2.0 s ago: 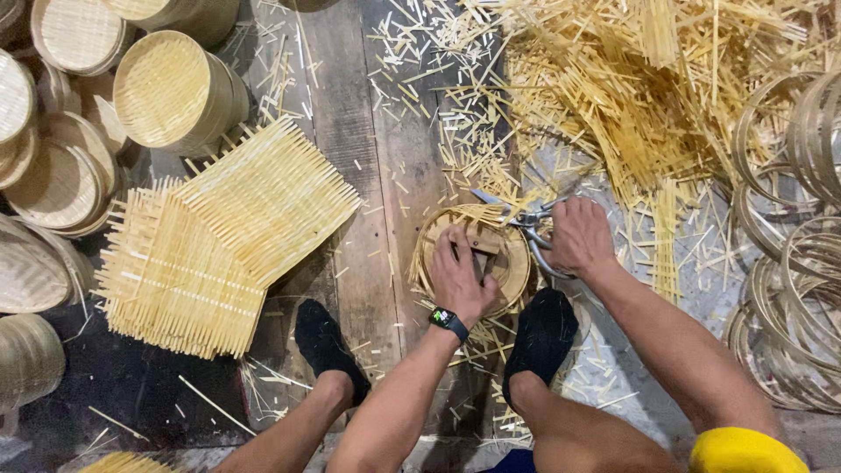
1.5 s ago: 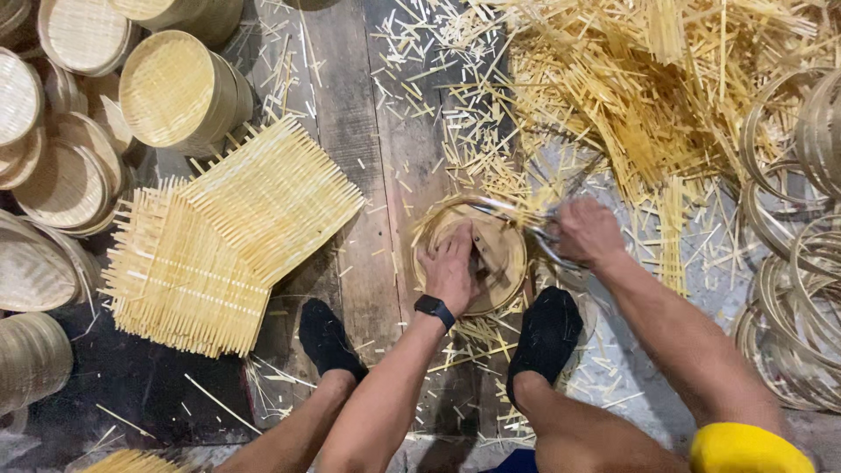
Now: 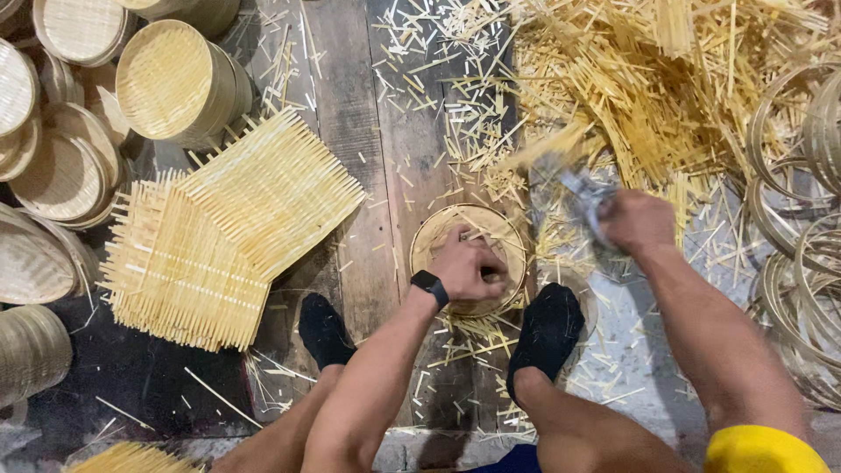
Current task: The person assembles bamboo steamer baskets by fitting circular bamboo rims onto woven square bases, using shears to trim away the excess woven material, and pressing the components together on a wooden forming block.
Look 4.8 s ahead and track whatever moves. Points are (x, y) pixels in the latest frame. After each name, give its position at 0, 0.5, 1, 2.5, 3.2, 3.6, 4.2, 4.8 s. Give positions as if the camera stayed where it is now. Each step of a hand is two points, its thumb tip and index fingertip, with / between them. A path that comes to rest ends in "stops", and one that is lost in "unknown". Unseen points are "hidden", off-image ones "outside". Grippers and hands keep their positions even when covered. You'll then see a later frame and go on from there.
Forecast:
metal shears: (585, 194) (583, 213) (595, 215) stops
round wooden forming block: (469, 258) (480, 267) (491, 272) (479, 249) (492, 247) (525, 267) (602, 260) (488, 240)
round woven bamboo basket: (468, 259) (480, 265) (494, 269) (476, 248) (475, 234) (444, 246) outside hidden
left hand: (493, 285)/(496, 271) (475, 222)/(461, 206) (492, 224)/(473, 208) (448, 284)/(449, 281) (451, 231)/(453, 218) (388, 230)/(402, 249) (409, 107)/(408, 101) (433, 250)/(422, 240)
right hand: (595, 209)/(605, 208) (582, 252)/(611, 213) (530, 247)/(540, 249) (523, 273)/(531, 268) (482, 278)/(499, 259) (532, 284)/(535, 268) (623, 281)/(615, 269) (539, 249)/(519, 254)

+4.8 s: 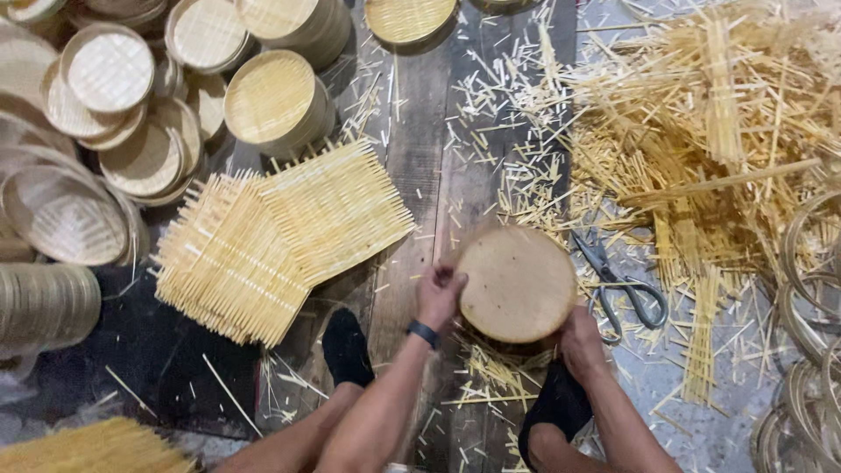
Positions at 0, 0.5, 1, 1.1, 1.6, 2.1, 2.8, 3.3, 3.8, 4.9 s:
woven bamboo mat: (335, 210) (345, 209) (509, 284) (509, 285) (505, 290) (510, 282) stops
circular bamboo rim: hidden hidden hidden hidden hidden outside (560, 325) (552, 361) (558, 375) (505, 318)
left hand: (462, 280)/(453, 268) (367, 247)/(366, 241) (482, 347)/(478, 317) (464, 305)/(439, 272) (451, 285)/(441, 271) (403, 280)/(392, 270) (508, 244)/(525, 251) (495, 250)/(514, 273) (483, 234)/(496, 292) (431, 249)/(425, 275)
right hand: (563, 302)/(541, 304) (563, 320)/(552, 324) (558, 304)/(562, 297) (555, 305)/(562, 298) (733, 321)/(749, 323) (813, 369)/(801, 357) (639, 415)/(625, 389) (568, 292)/(563, 284) (510, 296)/(507, 284) (587, 262)/(600, 297)

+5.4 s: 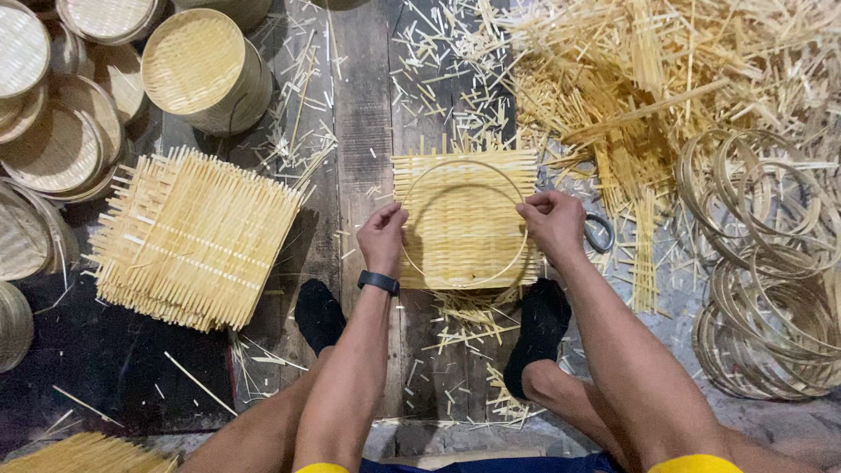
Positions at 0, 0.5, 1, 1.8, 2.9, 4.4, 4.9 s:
metal shears: (591, 229) (591, 229) (591, 229) (591, 229) (591, 229) (555, 199) (532, 217)
woven bamboo mat: (467, 219) (467, 219) (467, 219) (469, 213) (464, 223) (442, 217) (450, 224)
circular bamboo rim: (464, 225) (462, 217) (464, 220) (469, 218) (464, 222) (443, 216) (451, 223)
left hand: (401, 210)/(397, 203) (408, 219)/(400, 213) (409, 224)/(403, 218) (444, 182)/(438, 167) (448, 155)/(446, 164) (456, 252)/(456, 183) (468, 239)/(437, 191)
right hand: (521, 208)/(527, 203) (520, 204)/(525, 196) (515, 203)/(523, 199) (442, 269)/(448, 217) (502, 152)/(499, 167) (524, 219)/(532, 222) (519, 239)/(540, 238)

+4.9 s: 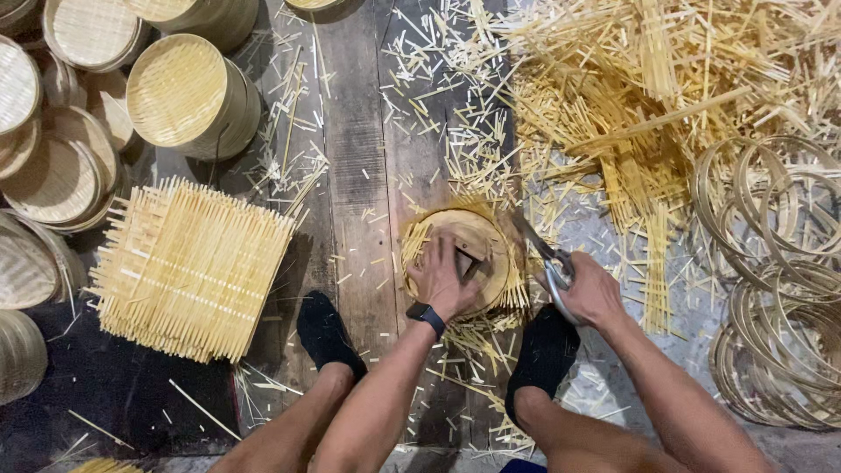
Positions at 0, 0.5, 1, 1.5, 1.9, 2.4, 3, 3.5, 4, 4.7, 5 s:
metal shears: (548, 255) (543, 241) (526, 227) (533, 226) (532, 223) (542, 223) (518, 219) (536, 228) (531, 228) (537, 235) (529, 232)
left hand: (479, 278)/(446, 229) (496, 260)/(455, 225) (498, 279)/(473, 225) (491, 283)/(475, 227) (490, 282)/(452, 219) (480, 294)/(474, 222) (479, 278)/(441, 225) (456, 286)/(469, 226) (484, 278)/(426, 222) (466, 299)/(467, 227) (463, 299)/(481, 233)
right hand: (533, 279)/(559, 274) (549, 259)/(572, 246) (555, 246)/(576, 244) (556, 241)/(573, 236) (557, 234)/(572, 230) (549, 234)/(569, 224) (551, 236)/(567, 232) (553, 237)/(568, 233) (546, 242)/(566, 229) (551, 241)/(567, 233) (557, 249)/(570, 242)

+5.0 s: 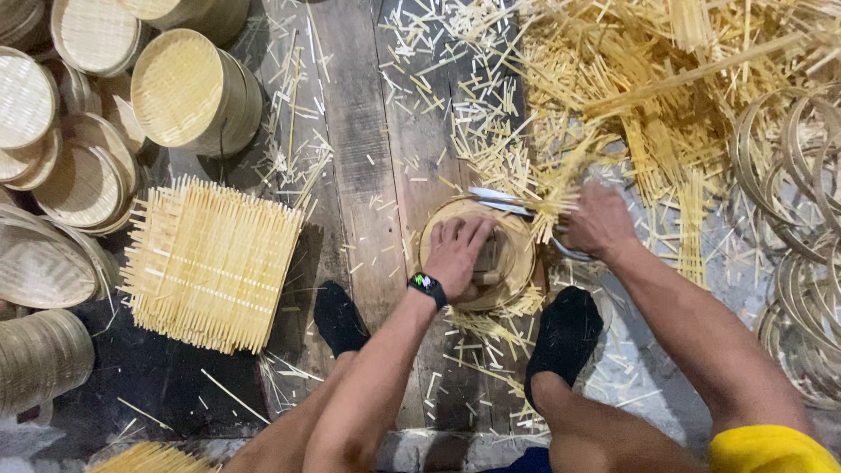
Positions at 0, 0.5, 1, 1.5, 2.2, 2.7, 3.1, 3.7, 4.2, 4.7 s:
metal shears: (545, 215) (562, 200) (619, 201) stops
round wooden forming block: (480, 254) (478, 249) (497, 261) (496, 263) (497, 262) (478, 234) (505, 236) (515, 260) (564, 262) (489, 253)
woven bamboo mat: (477, 254) (477, 249) (497, 261) (496, 263) (499, 262) (480, 234) (488, 227) (461, 242) (400, 124) hidden
circular bamboo rim: (477, 254) (477, 249) (497, 261) (496, 263) (499, 262) (480, 234) (488, 227) (461, 242) (400, 124) hidden
left hand: (478, 288)/(493, 220) (494, 289)/(492, 226) (478, 219)/(470, 207) (481, 212)/(468, 204) (444, 251)/(438, 247) (463, 274)/(464, 273) (461, 259)/(454, 234) (413, 236)/(418, 229) (387, 217)/(391, 213) (438, 244)/(429, 238)
right hand: (578, 231)/(592, 224) (579, 220)/(602, 226) (551, 238)/(562, 225) (535, 236)/(544, 238) (549, 260)/(551, 262) (519, 267)/(518, 273) (498, 273)/(540, 214) (528, 274)/(532, 222) (583, 280)/(581, 236) (544, 240)/(516, 248)

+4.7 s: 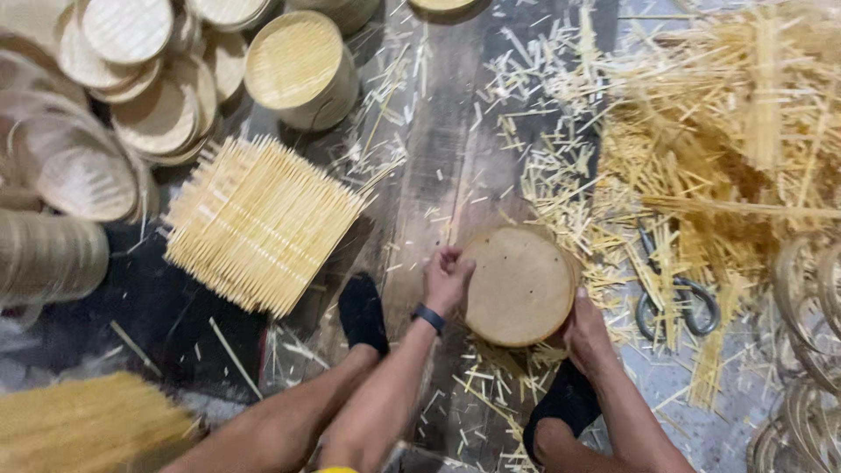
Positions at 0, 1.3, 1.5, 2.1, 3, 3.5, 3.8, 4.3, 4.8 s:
round wooden forming block: (516, 285) (479, 268) (479, 268) (479, 268) hidden hidden hidden hidden hidden
woven bamboo mat: (273, 227) (273, 227) (249, 218) (232, 218) (508, 273) (527, 263) (539, 261) (569, 280) (569, 280)
circular bamboo rim: hidden hidden hidden hidden hidden hidden hidden outside (606, 329)
left hand: (471, 261)/(462, 253) (292, 249)/(280, 234) (295, 266)/(252, 238) (184, 248)/(177, 263) (447, 272)/(435, 261) (462, 259)/(452, 248) (464, 258)/(457, 248) (447, 250)/(433, 239) (565, 227)/(579, 234)
right hand: (579, 287)/(546, 288) (536, 307)/(529, 313) (537, 304)/(530, 311) (541, 308)/(532, 312) (558, 293)/(567, 275) (577, 287)/(594, 275) (580, 288)/(599, 277) outside (656, 408)/(663, 382)

